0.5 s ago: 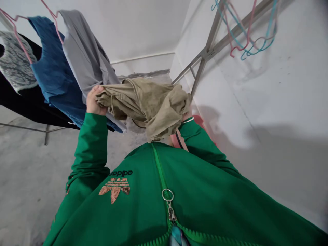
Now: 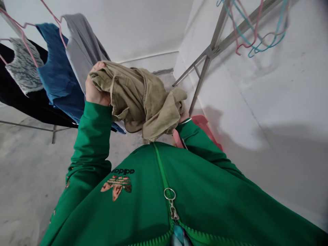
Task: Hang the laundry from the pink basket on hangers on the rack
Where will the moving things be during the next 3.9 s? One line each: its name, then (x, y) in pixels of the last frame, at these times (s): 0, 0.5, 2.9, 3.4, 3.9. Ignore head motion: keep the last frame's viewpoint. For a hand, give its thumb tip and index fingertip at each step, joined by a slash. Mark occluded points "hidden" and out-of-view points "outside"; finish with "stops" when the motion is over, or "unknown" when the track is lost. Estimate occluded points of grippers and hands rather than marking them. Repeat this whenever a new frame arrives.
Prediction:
khaki collared shirt: (141, 99) (163, 103) (185, 86) (184, 86) (162, 114)
left hand: (102, 64)/(105, 68) (137, 90)/(131, 84) (174, 135)/(172, 118) (173, 115)/(167, 100) (143, 82)/(158, 88)

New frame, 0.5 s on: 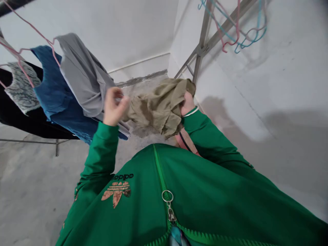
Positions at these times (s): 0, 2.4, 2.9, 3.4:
khaki collared shirt: (159, 106) (178, 87) (177, 87) (158, 116)
left hand: (131, 96)/(125, 91) (173, 136)/(170, 119) (170, 116)/(163, 102) (136, 88)/(152, 92)
right hand: (177, 84)/(167, 88) (197, 54)/(180, 58) (189, 67)/(181, 60) unknown

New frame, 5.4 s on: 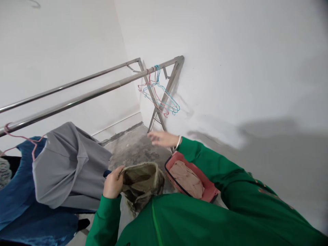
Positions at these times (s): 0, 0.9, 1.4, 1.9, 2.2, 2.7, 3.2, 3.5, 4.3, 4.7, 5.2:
khaki collared shirt: (142, 184) (132, 180) (132, 175) (149, 181) (151, 179) (142, 176) (139, 183) (142, 179) (141, 182) (139, 180) (143, 177)
dark pink wire hanger: (153, 94) (157, 136) (159, 172) (150, 170) (153, 167) (145, 153) (134, 165) (132, 165) (129, 174) (128, 172) (133, 169)
left hand: (122, 171)/(126, 168) (114, 164)/(116, 169) (118, 160)/(118, 163) (142, 170)/(142, 165) (141, 167)/(141, 166) (130, 161)/(130, 159) (120, 175)/(119, 172) (119, 174)/(120, 172) (117, 179)/(120, 175) (118, 175)/(119, 174) (125, 174)/(127, 167)

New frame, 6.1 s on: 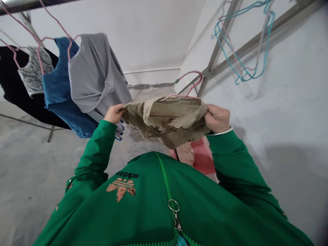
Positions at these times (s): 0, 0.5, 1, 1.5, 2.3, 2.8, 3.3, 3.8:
khaki collared shirt: (165, 120) (163, 121) (154, 122) (148, 119) (166, 108) (163, 117) (162, 116) (163, 121)
dark pink wire hanger: (180, 100) (170, 103) (160, 100) (155, 98) (177, 80) (179, 82) (169, 77) (166, 86)
left hand: (125, 109)/(127, 109) (144, 112)/(143, 97) (138, 102)/(139, 101) (135, 101)/(136, 100) (125, 95)/(120, 97) (118, 91)/(121, 94) (113, 87)/(114, 89) (111, 91)/(111, 92)
right hand: (205, 112)/(196, 110) (194, 110)/(185, 109) (194, 106)/(190, 106) (185, 113)/(185, 109) (225, 102)/(217, 103) (220, 106)/(213, 104) (214, 100)/(207, 99) (206, 114)/(196, 118)

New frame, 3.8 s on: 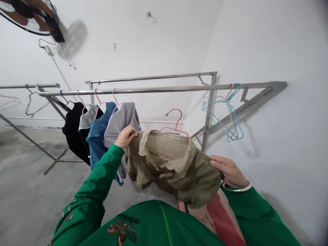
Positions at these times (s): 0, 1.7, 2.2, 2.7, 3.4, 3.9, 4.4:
khaki collared shirt: (172, 167) (145, 120) stops
dark pink wire hanger: (175, 135) hidden hidden hidden hidden (140, 100) (140, 100)
white lace garment: (201, 215) (201, 215) (201, 215) (204, 198) (211, 164) (173, 160) (140, 157)
left hand: (135, 133)/(135, 133) (152, 200)/(151, 203) (159, 224)/(158, 229) (156, 222)/(155, 227) (200, 181)/(199, 152) unknown

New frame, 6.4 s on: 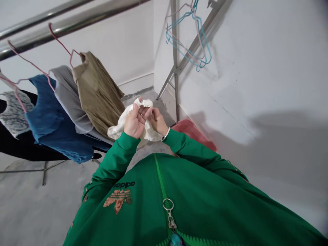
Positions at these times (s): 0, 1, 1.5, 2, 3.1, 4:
white lace garment: (139, 122) (168, 135) (164, 124) (157, 120) (145, 123) (143, 133)
pale pink wire hanger: (187, 38) (187, 38) (187, 38) (187, 38) (182, 99) (161, 124)
left hand: (134, 100)/(141, 97) (154, 133)/(153, 122) (140, 116)/(137, 115) (127, 110)/(127, 114) (132, 102)/(130, 107) (142, 115)/(140, 122)
right hand: (146, 114)/(147, 112) (159, 111)/(154, 116) (173, 97)/(165, 105) (168, 72)/(168, 75) (192, 99)/(186, 99) (166, 122)/(166, 130)

